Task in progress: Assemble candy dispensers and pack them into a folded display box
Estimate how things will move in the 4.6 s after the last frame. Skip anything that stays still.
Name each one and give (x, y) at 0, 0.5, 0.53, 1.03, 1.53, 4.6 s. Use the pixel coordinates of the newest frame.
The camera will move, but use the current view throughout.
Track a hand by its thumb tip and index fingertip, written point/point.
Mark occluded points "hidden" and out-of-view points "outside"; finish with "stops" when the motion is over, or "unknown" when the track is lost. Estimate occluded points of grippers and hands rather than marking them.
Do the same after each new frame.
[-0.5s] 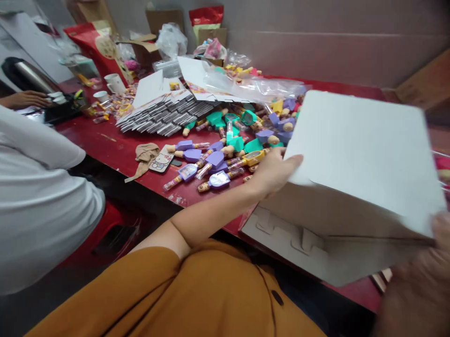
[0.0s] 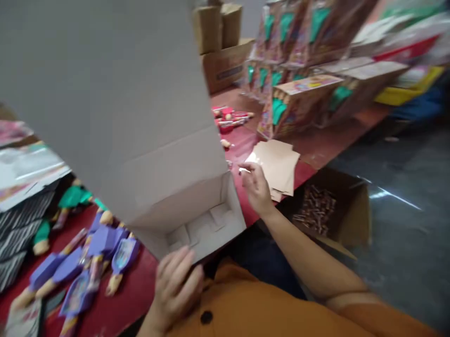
white cardboard display box: (162, 163) (149, 136) (150, 135) (160, 144) (166, 158) (166, 158)
tan slotted cardboard insert: (274, 166) (276, 169) (276, 168) (292, 165) (294, 175) (202, 220)
right hand: (248, 173)/(243, 164) (273, 201)/(270, 195) (275, 201)/(271, 196) (318, 198)/(317, 186) (320, 220)/(331, 197) unknown

